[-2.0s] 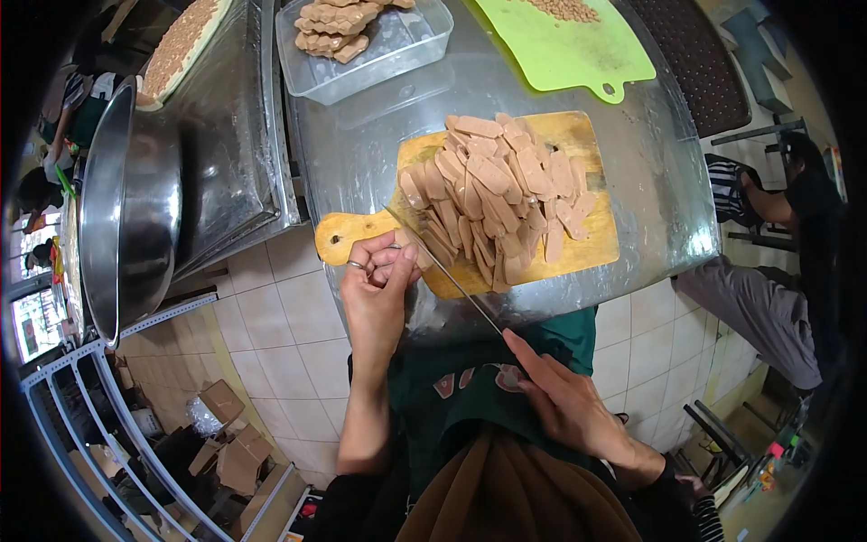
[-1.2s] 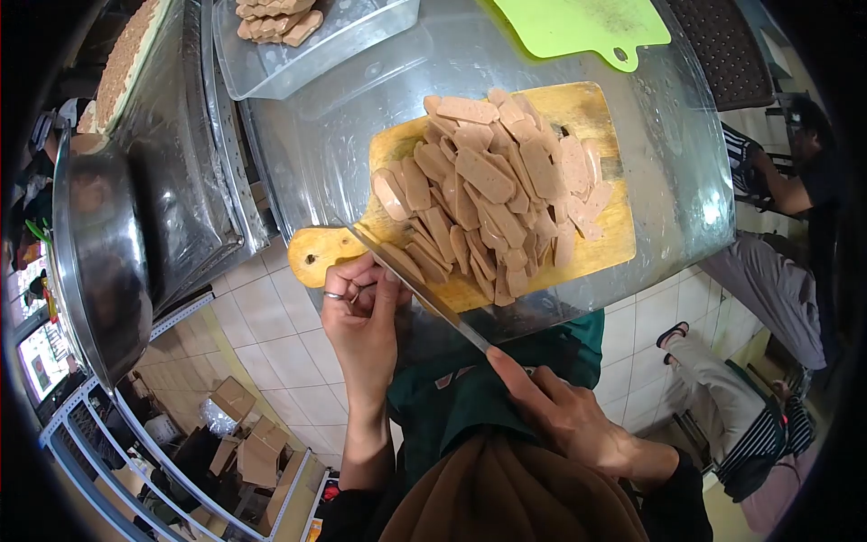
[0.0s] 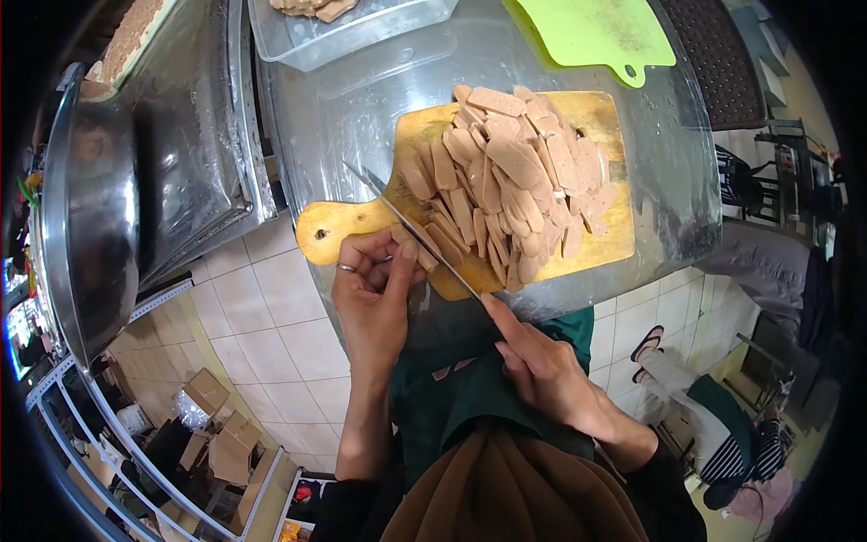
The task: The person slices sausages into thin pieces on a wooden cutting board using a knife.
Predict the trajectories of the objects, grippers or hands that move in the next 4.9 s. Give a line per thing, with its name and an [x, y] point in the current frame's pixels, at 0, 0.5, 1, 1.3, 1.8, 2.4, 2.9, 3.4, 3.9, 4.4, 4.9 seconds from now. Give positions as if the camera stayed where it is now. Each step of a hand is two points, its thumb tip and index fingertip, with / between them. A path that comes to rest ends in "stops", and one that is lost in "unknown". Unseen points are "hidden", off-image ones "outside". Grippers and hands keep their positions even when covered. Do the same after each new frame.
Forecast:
kitchen knife with black handle: [440, 260] [463, 285] [457, 286] [455, 284] [441, 271] [426, 251] [420, 244] [416, 239] [484, 246] [556, 225] [595, 218]
sausage piece: [415, 248] [413, 249] [412, 247] [412, 249] [414, 249] [414, 245] [413, 247] [414, 246] [424, 227] hidden hidden
right hand: [505, 354]/[495, 295] [530, 385]/[524, 330] [529, 395]/[521, 337] [531, 397]/[517, 336] [513, 377]/[499, 314] [494, 366]/[478, 297] [485, 352]/[473, 284] [476, 339]/[467, 280] [540, 329]/[527, 264] [600, 322]/[590, 254] [622, 320]/[621, 253]

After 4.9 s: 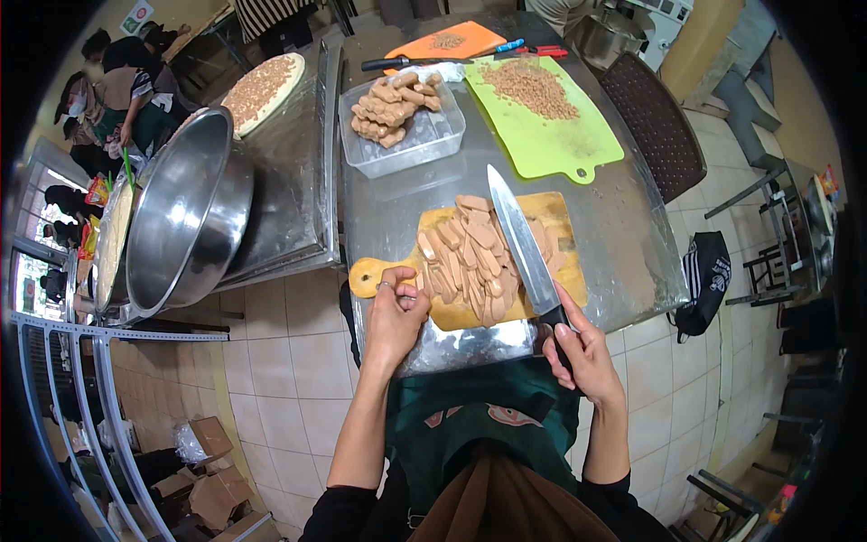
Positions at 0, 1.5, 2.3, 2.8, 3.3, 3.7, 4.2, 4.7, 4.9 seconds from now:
kitchen knife with black handle: [528, 260] [562, 245] [585, 191] [516, 164] [532, 189] [579, 262] [614, 317] [608, 317] [596, 326]
wooden cutting board: [493, 262] [493, 262] [493, 262] [496, 263] [497, 275] [509, 308] [533, 321] stops
sausage piece: hidden hidden [384, 98] [415, 330] [422, 334] [417, 313] [453, 269] hidden hidden
left hand: [425, 293]/[411, 274] [408, 129]/[398, 128] [401, 97]/[394, 103] [416, 333]/[416, 330] [426, 339]/[422, 330] [422, 321]/[420, 313] [459, 275]/[451, 270] [476, 396]/[482, 384] [480, 391]/[488, 382]
right hand: [558, 328]/[555, 285] [583, 317]/[585, 274] [603, 257]/[603, 234] [552, 212]/[551, 192] [565, 234]/[562, 214] [604, 318]/[605, 295] [614, 381]/[616, 358] [612, 386]/[612, 367] [600, 401]/[602, 380]

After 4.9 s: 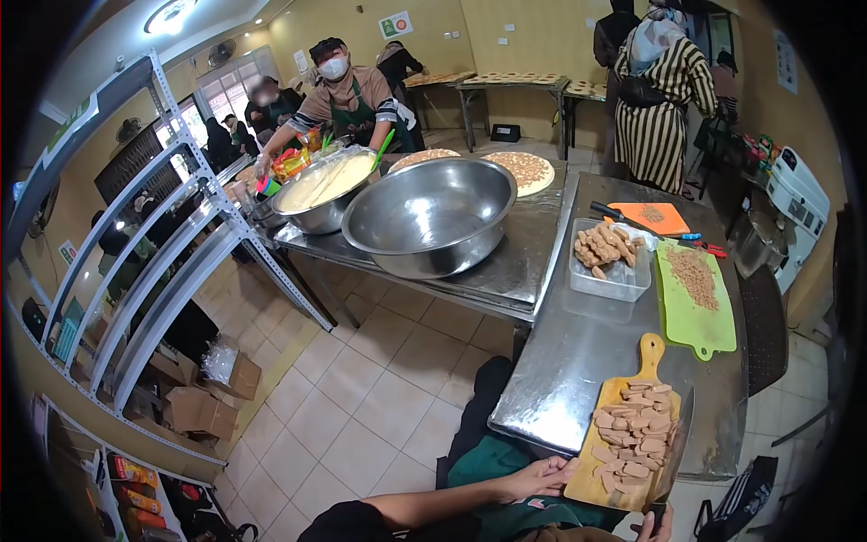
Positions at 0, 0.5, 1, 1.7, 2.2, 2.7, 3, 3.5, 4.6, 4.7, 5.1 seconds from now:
kitchen knife with black handle: [675, 454] [631, 469] [610, 450] [643, 325] [664, 351] [691, 367] [585, 396] [591, 395] [591, 410] [590, 411] [579, 417]
wooden cutting board: [627, 439] [603, 436] [588, 429] [587, 409] [600, 395] [617, 386] stops
sausage piece: hidden hidden [507, 418] [529, 367] [566, 322] [577, 322] [559, 366] [577, 384] [576, 386] stops
left hand: [568, 474]/[572, 473] [536, 452]/[539, 448] [510, 424]/[509, 421] [531, 374]/[525, 371] [567, 329]/[561, 327] [578, 328]/[571, 326] [561, 371]/[556, 359] [576, 388]/[567, 377] [575, 388]/[571, 381] [573, 389]/[569, 382] [569, 392]/[566, 384]
right hand: [651, 513]/[656, 502] [615, 524]/[625, 505] [609, 511]/[614, 493] [655, 366]/[658, 354] [676, 393]/[679, 380] [681, 425]/[688, 408] [583, 456]/[597, 421] [586, 452]/[603, 417] [600, 471]/[612, 432] [602, 473]/[612, 434] [598, 478]/[604, 439]

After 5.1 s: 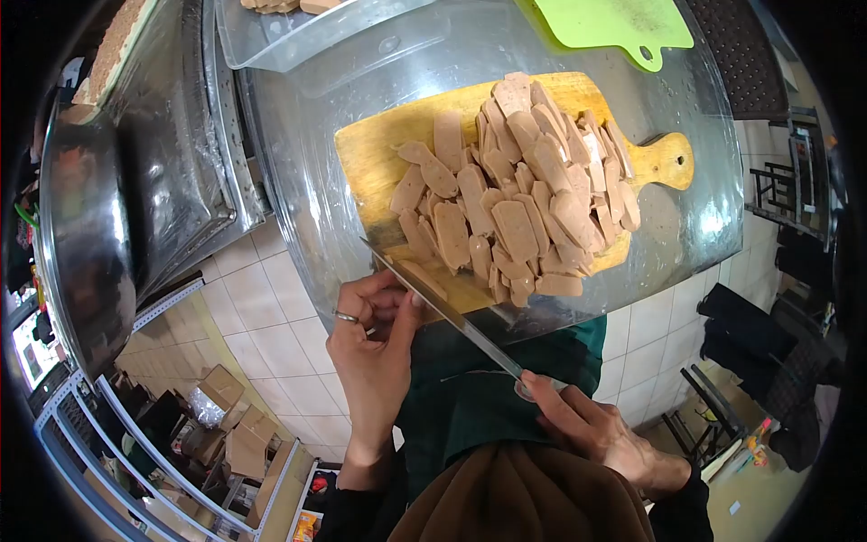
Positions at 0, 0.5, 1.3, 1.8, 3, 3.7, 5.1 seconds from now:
kitchen knife with black handle: [461, 322] [453, 318] [450, 292] [451, 308] [423, 287] [506, 238] [616, 201]
sausage piece: [417, 286] [418, 287] [418, 286] [419, 288] [417, 289] [422, 263] hidden
left hand: [411, 295]/[394, 278] [414, 298]/[394, 279] [414, 292]/[395, 275] [411, 293]/[395, 278] [411, 292]/[392, 280] [442, 292]/[395, 246] [324, 1]/outside
right hand: [546, 435]/[528, 373] [539, 425]/[519, 363] [530, 381]/[512, 326] [534, 409]/[521, 356] [514, 372]/[493, 319] [571, 338]/[557, 258] [639, 338]/[643, 253]

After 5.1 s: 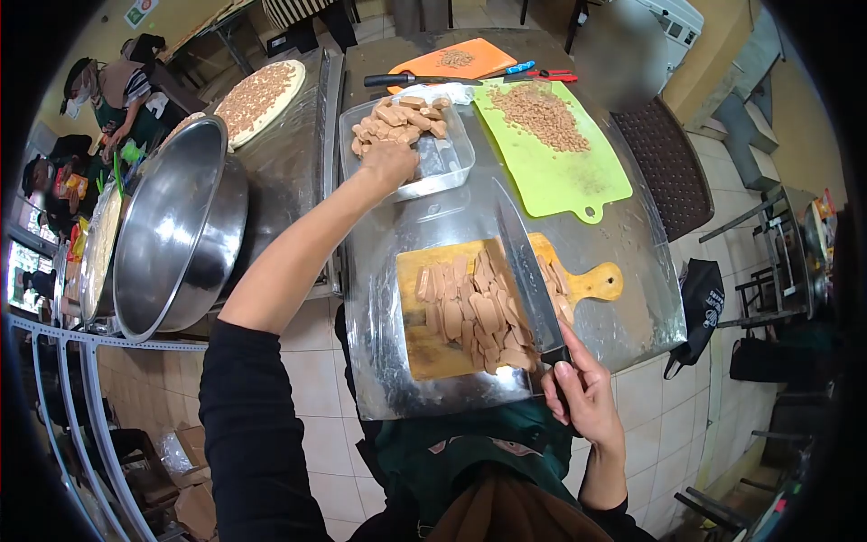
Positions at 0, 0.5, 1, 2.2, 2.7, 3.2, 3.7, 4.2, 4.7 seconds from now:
kitchen knife with black handle: [534, 291] [466, 345] [453, 361] [448, 372] [434, 350] [439, 339] [442, 360] [425, 345] [424, 338]
sausage piece: [406, 171] [420, 338] [422, 342] [429, 336] [425, 339] stops
left hand: [402, 169]/[401, 167] [424, 335]/[413, 321] [424, 347]/[409, 325] [422, 348]/[412, 340] stops
right hand: [556, 366]/[555, 320] [507, 425]/[504, 377] [488, 429]/[485, 385] [492, 441]/[483, 393] [475, 420]/[468, 371] [479, 410]/[473, 362] [487, 440]/[475, 389] [478, 430]/[460, 372] [471, 416]/[456, 369]

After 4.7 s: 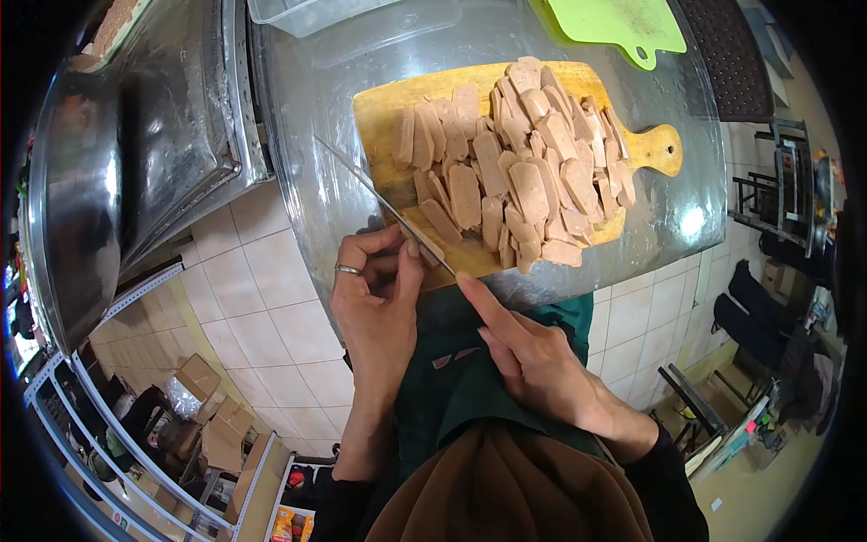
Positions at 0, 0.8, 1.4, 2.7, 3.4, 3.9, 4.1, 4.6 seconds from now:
kitchen knife with black handle: [410, 228] [432, 233] [506, 181] [615, 112] [604, 168] [429, 291] [469, 267] [477, 277]
sausage piece: [423, 245] [427, 248] [429, 195] hidden hidden hidden hidden hidden
sausage piece: hidden hidden hidden hidden outside [333, 260] [380, 271] [432, 262]
left hand: [410, 246]/[399, 237] [418, 245]/[404, 231] [420, 187]/[404, 175] outside outside [337, 270]/[325, 249] [389, 282]/[366, 245] [432, 266]/[405, 247]
right hand: [495, 343]/[470, 278] [496, 315]/[481, 252] [572, 286]/[548, 198] [647, 253]/[639, 175] [626, 316]/[627, 242] [489, 375]/[481, 306] [516, 364]/[513, 291] [527, 372]/[526, 307]

